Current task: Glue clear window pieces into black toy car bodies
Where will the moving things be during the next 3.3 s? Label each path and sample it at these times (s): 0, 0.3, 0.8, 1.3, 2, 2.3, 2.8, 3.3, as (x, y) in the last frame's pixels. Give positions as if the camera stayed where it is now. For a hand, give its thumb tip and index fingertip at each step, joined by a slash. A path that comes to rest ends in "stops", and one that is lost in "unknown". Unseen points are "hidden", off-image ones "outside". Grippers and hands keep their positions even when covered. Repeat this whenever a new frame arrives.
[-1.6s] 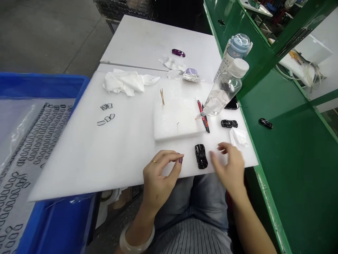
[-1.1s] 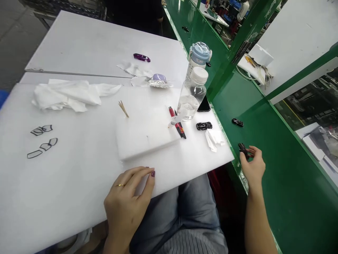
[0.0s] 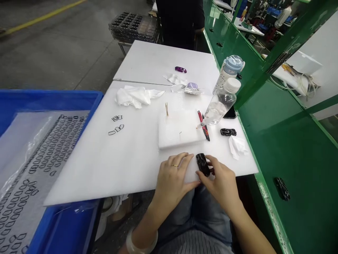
clear glue syringe: (204, 123) (204, 122) (225, 140) (235, 156) (237, 163) (240, 165) (241, 168) (238, 172)
left hand: (198, 176)/(193, 155) (203, 178)/(203, 157) (203, 174)/(203, 155) stops
right hand: (203, 168)/(207, 157) (201, 129)/(201, 126) (230, 143)/(221, 146) (259, 150)/(231, 166) (262, 162)/(230, 171) (264, 169)/(232, 174) (266, 173)/(233, 176) (258, 174)/(229, 179)

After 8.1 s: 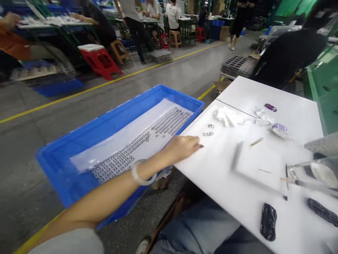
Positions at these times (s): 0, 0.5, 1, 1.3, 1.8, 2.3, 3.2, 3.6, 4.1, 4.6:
black toy car body: (268, 222) (268, 222) (268, 222) (268, 222) (268, 222) (268, 222) (268, 222) (268, 222) (275, 227) (279, 228)
small white tissue: hidden hidden (320, 238) (286, 228) outside outside (294, 252) (294, 251) (292, 250) (269, 236)
clear black-edged window piece: hidden (208, 158) (247, 188) (283, 226) (287, 241) (288, 243) (276, 237) (272, 231) hidden hidden
left hand: (197, 144)/(189, 147) (211, 160)/(208, 158) (242, 184)/(247, 186) (278, 227)/(287, 228) (290, 245)/(289, 242) (291, 247)/(283, 238) (273, 236)/(281, 235) (268, 228)/(271, 228) (264, 225)/(267, 218) (256, 228)/(269, 217)

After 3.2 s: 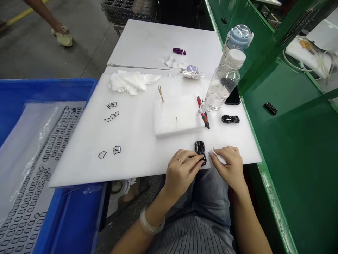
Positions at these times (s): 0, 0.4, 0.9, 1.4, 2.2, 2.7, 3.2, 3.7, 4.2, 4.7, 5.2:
black toy car body: (200, 152) (200, 152) (200, 153) (199, 153) (272, 145) (276, 169) stops
black toy car body: (270, 109) (270, 109) (270, 109) (270, 109) (270, 109) (279, 125) (190, 149) (179, 156) (173, 155) (186, 148) (189, 150)
clear glue syringe: (203, 109) (203, 109) (203, 109) (203, 109) (203, 109) (203, 109) (203, 109) (217, 103) (241, 141) (232, 144) (232, 148)
small white tissue: (219, 157) (219, 156) (218, 156) (203, 160) (233, 136) stops
left hand: (201, 160)/(205, 156) (197, 157)/(199, 156) (197, 157)/(196, 151) (193, 163)/(198, 149) (194, 167)/(193, 151) (193, 165)/(191, 151) (197, 164)/(192, 143) (201, 166)/(197, 146) (202, 166)/(197, 144) (198, 162)/(197, 144) (199, 162)/(196, 144)
right hand: (212, 154)/(212, 155) (212, 154)/(211, 155) (211, 154)/(211, 155) (208, 166)/(202, 164) (265, 150)/(274, 143) (281, 129)/(288, 123) (197, 160)/(201, 147) (197, 113)/(196, 118) (256, 140)/(229, 149) (262, 134)/(226, 155) (261, 137)/(225, 157)

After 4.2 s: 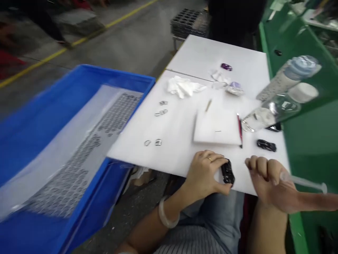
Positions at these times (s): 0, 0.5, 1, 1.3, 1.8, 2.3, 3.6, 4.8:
black toy car body: (228, 173) (237, 169) (235, 170) (235, 171) (236, 171) (234, 171) (231, 174) (229, 171)
clear glue syringe: (289, 179) (277, 177) (277, 182) (278, 186) (285, 195) (281, 197) (252, 135) (245, 132)
left hand: (230, 187)/(230, 162) (228, 181)/(231, 163) (228, 181)/(229, 162) (227, 182)/(229, 162) (228, 181)/(230, 161) (229, 182)/(229, 162) (225, 181)/(229, 164) (160, 146)/(163, 147)
right hand: (323, 190)/(273, 183) (331, 185)/(271, 188) (329, 188)/(270, 191) (331, 197)/(270, 194) outside/(274, 201) outside/(272, 203) (276, 135)/(251, 127) unknown

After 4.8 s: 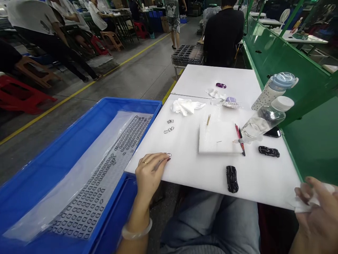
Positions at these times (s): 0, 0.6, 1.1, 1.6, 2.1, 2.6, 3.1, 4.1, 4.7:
black toy car body: (232, 179) (232, 179) (232, 179) (232, 179) (232, 179) (232, 179) (232, 179) (238, 178) (337, 220)
small white tissue: hidden (238, 204) (259, 203) (231, 197) (242, 197) (251, 184) (250, 183) (249, 183) (271, 163)
clear black-edged window piece: (168, 155) (230, 190) (227, 190) (223, 195) (230, 190) (236, 185) (235, 184) hidden hidden
left hand: (169, 159)/(172, 159) (231, 191)/(232, 184) (225, 191)/(228, 188) (227, 196)/(227, 193) (229, 193)/(227, 188) (235, 186)/(237, 184) (233, 185)/(235, 181) (229, 181)/(232, 173) (221, 189)/(225, 176)

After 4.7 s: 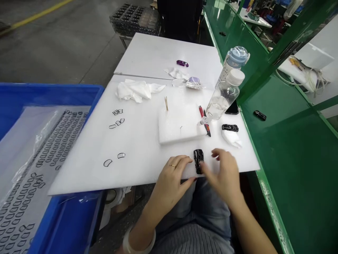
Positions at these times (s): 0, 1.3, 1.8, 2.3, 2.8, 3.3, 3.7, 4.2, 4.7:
black toy car body: (259, 115) (268, 127) (197, 161) (198, 163) (197, 159) (196, 158) (197, 158) (199, 160) (201, 160)
clear glue syringe: (205, 120) (205, 120) (206, 121) (223, 146) (239, 160) (234, 160) (235, 166) (242, 170) (239, 174)
left hand: (190, 174)/(192, 161) (188, 174)/(186, 159) (202, 172)/(200, 151) (202, 178)/(203, 157) stops
right hand: (206, 158)/(214, 150) (259, 133)/(269, 126) (201, 127)/(202, 124) (235, 150)/(223, 156) (273, 158)/(237, 174) (263, 153)/(231, 171) (268, 164)/(232, 176) (276, 175)/(235, 180) (269, 180)/(235, 182)

